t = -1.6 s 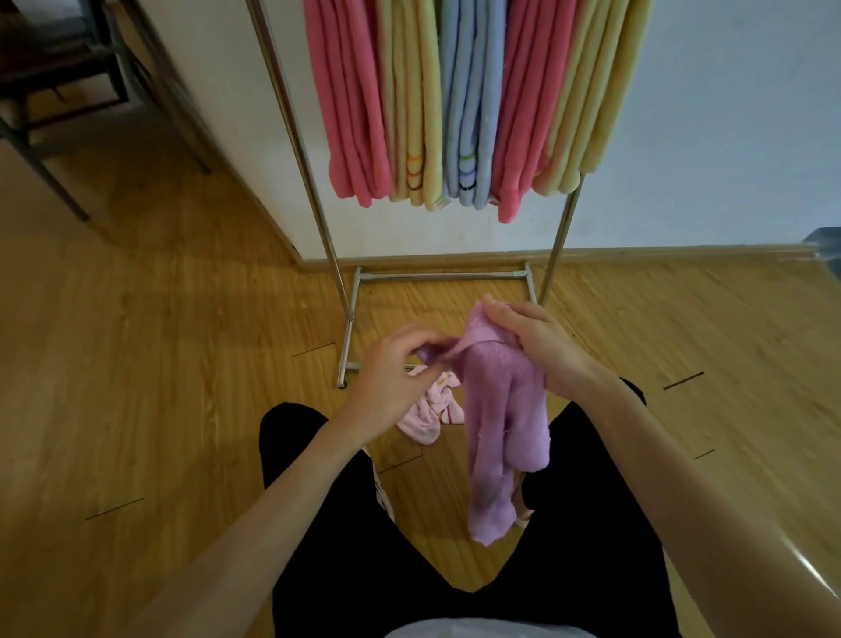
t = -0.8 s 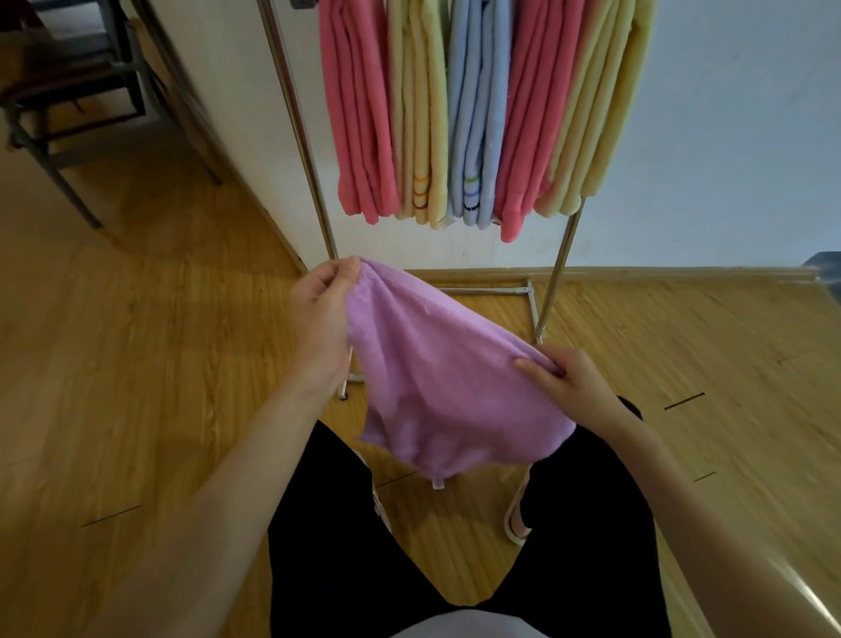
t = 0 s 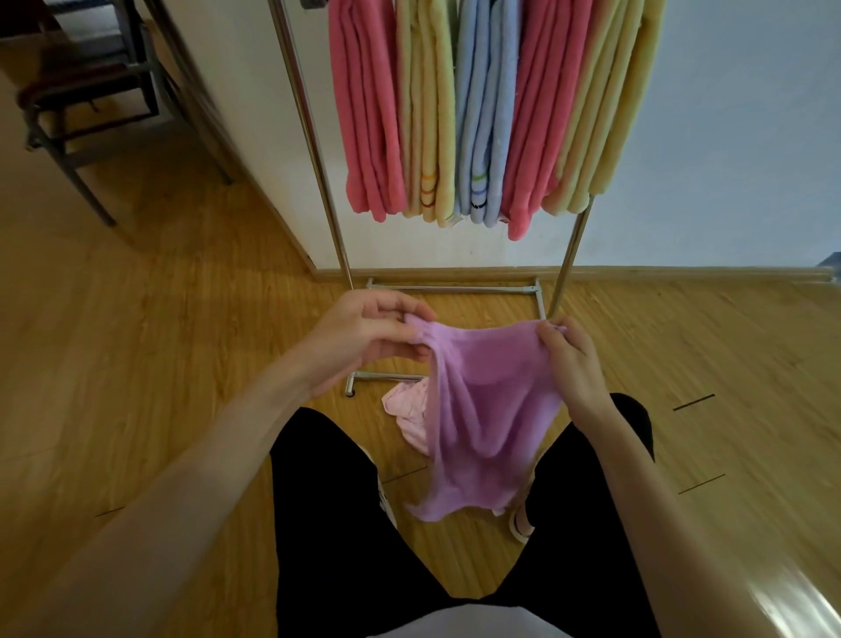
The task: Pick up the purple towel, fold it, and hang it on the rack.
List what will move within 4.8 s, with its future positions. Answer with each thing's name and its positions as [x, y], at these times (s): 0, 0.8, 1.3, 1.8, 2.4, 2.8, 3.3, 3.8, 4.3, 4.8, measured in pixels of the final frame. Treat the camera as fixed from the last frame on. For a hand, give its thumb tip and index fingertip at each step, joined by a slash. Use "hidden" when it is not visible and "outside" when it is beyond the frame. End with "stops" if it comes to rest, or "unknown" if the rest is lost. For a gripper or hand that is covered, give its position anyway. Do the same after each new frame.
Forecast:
purple towel: [484, 408] [471, 396] [455, 398] [485, 385] [445, 369] [436, 386] [443, 390] [455, 385] [455, 393] [439, 388]
left hand: [415, 335]/[435, 323] [497, 316]/[495, 314] [480, 315]/[467, 309] [427, 364]/[428, 345] [397, 296]/[405, 281] [399, 315]/[396, 309] [412, 348]/[436, 331] [427, 382]/[425, 380] [452, 331]/[454, 328] [454, 290]/[442, 291]
right hand: [542, 323]/[537, 341] [505, 311]/[480, 302] [483, 319]/[461, 309] [529, 294]/[505, 300] [508, 306]/[489, 296] [472, 308]/[455, 301] [509, 287]/[493, 280] [499, 292]/[475, 283] [486, 286]/[473, 274] [471, 294]/[458, 277]

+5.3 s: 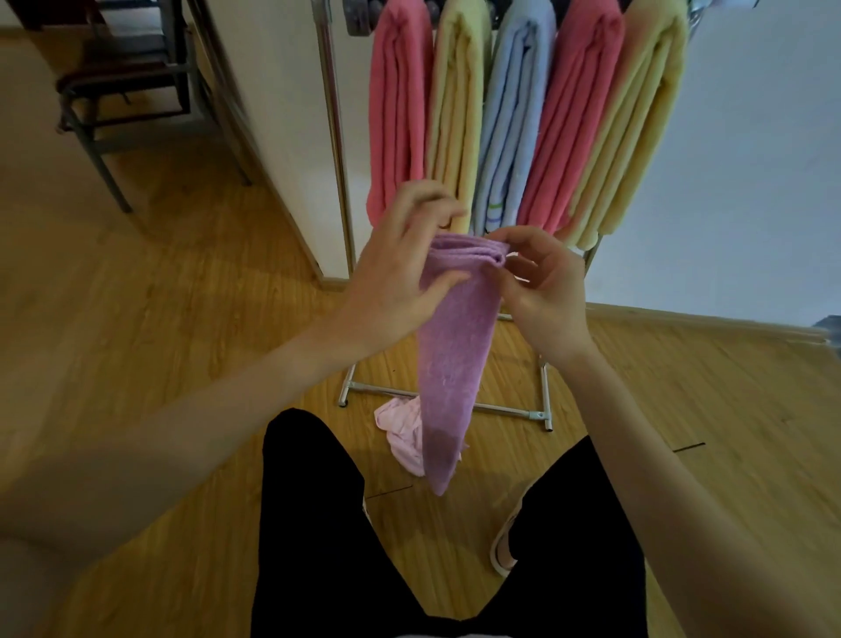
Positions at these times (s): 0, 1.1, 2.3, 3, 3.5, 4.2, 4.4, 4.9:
purple towel: [456, 342] [457, 367] [455, 273] [291, 21] outside [301, 33] [298, 57] [320, 102]
left hand: [473, 267]/[460, 213] [448, 317]/[448, 328] [398, 275]/[409, 261] [317, 92]/[336, 116] [268, 37]/outside [320, 37]/outside [320, 68]/[336, 23] [347, 123]/[315, 72]
right hand: [486, 268]/[486, 241] [520, 384]/[534, 365] [509, 283]/[512, 295] [439, 118]/[392, 135] [339, 41]/[341, 19] [365, 84]/[367, 37] [376, 96]/[375, 69] [370, 143]/[375, 88]

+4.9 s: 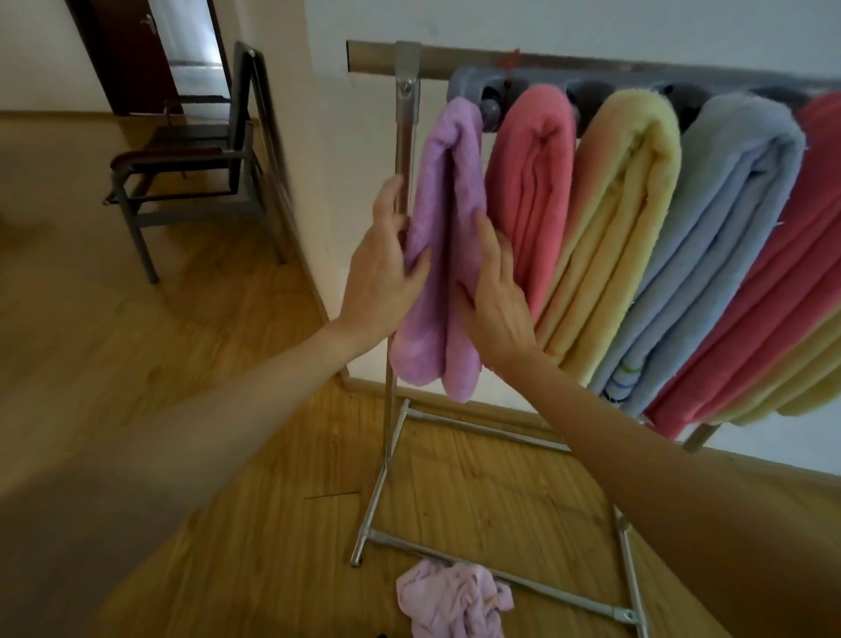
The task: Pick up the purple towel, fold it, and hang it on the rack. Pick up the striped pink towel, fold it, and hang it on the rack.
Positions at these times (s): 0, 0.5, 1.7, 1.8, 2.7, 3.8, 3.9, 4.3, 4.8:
purple towel: [442, 257] [441, 326] hidden hidden hidden hidden hidden hidden hidden
striped light pink towel: [453, 600] [453, 600] [452, 625] [454, 623] [468, 578] outside outside outside outside
left hand: [432, 246]/[398, 179] [420, 384]/[411, 387] [451, 609]/[442, 615] [444, 595]/[439, 601] [427, 525]/[431, 544] [556, 580]/[572, 584] outside outside outside
right hand: [461, 273]/[481, 205] [459, 386]/[468, 346] [479, 588]/[475, 564] [482, 589]/[481, 580] [527, 567]/[528, 552] outside/[787, 568] [813, 540]/[768, 551] outside/[813, 561] outside

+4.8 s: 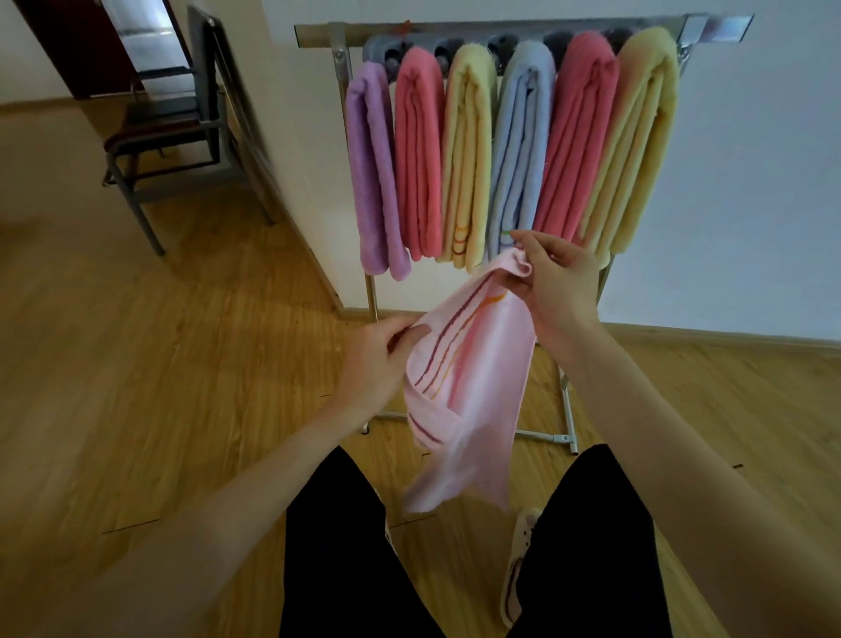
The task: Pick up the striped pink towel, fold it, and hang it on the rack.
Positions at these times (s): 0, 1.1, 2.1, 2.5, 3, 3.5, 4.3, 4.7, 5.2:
striped light pink towel: [470, 375] [419, 365] [428, 361] [453, 336] [456, 319] [452, 322] [494, 361] [487, 383] [483, 367]
left hand: [426, 327]/[435, 333] [383, 266]/[393, 275] [409, 239]/[420, 247] [401, 232]/[410, 236] [418, 213]/[425, 221] [404, 206]/[408, 211] [451, 285]/[493, 262] [442, 337]/[497, 349] [482, 299]/[489, 305]
right hand: [523, 245]/[511, 239] [476, 353]/[484, 343] [423, 380]/[429, 376] [521, 308]/[527, 308] [501, 310]/[509, 283] [511, 292]/[514, 282] [533, 232]/[536, 236] [513, 263]/[518, 262] [526, 254]/[529, 254]

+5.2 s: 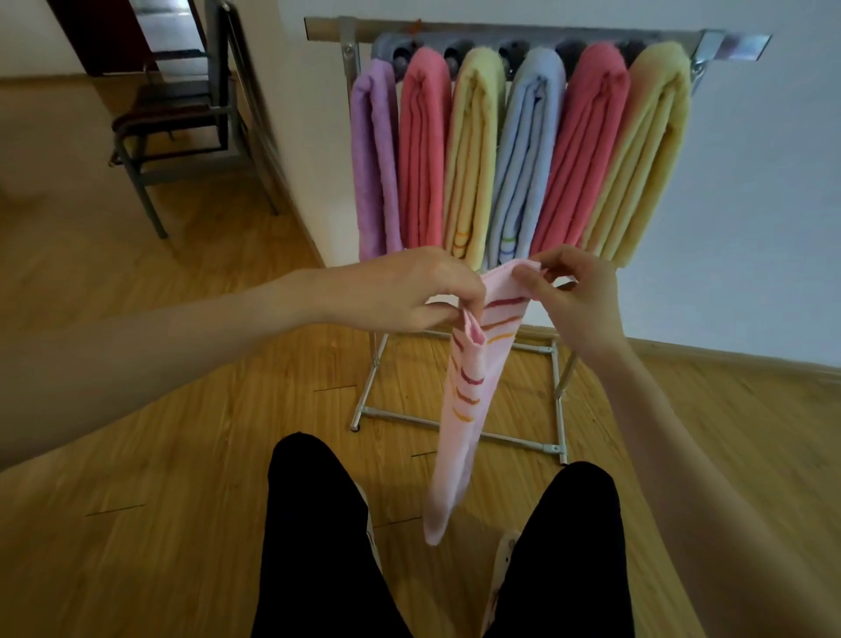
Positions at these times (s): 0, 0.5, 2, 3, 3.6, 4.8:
striped light pink towel: [469, 381] [469, 369] [476, 316] [409, 362] [432, 332] [352, 25]
left hand: [471, 314]/[478, 319] [486, 274]/[488, 275] [470, 366]/[459, 359] [440, 321]/[429, 328] [400, 308]/[402, 302] [299, 40]/[322, 4]
right hand: [521, 268]/[523, 268] [506, 269]/[504, 266] [517, 204]/[510, 198] [465, 335]/[438, 317] [492, 313]/[491, 312] [402, 46]/[399, 18]

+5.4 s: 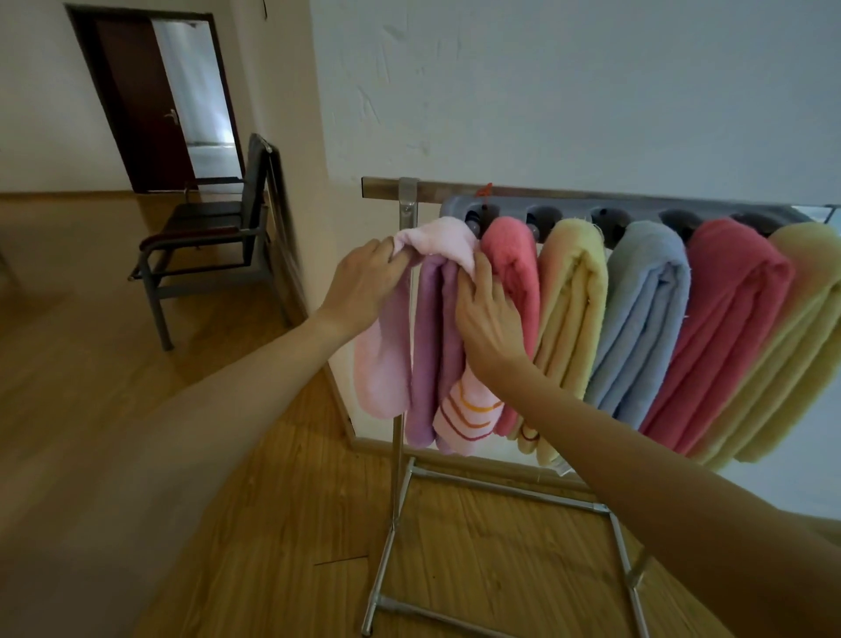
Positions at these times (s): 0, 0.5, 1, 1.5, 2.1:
purple towel: [434, 345] [434, 345] [434, 345] [393, 339] [426, 351]
striped light pink towel: [438, 250] [464, 293] [471, 300] [444, 304] [453, 298]
left hand: [392, 272]/[407, 244] [433, 375]/[417, 349] [443, 366]/[422, 355] [357, 333]/[362, 331] [421, 365]/[411, 365]
right hand: [459, 313]/[459, 271] [481, 322]/[472, 275] [492, 343]/[503, 337] [456, 353]/[450, 336] [446, 364]/[458, 332]

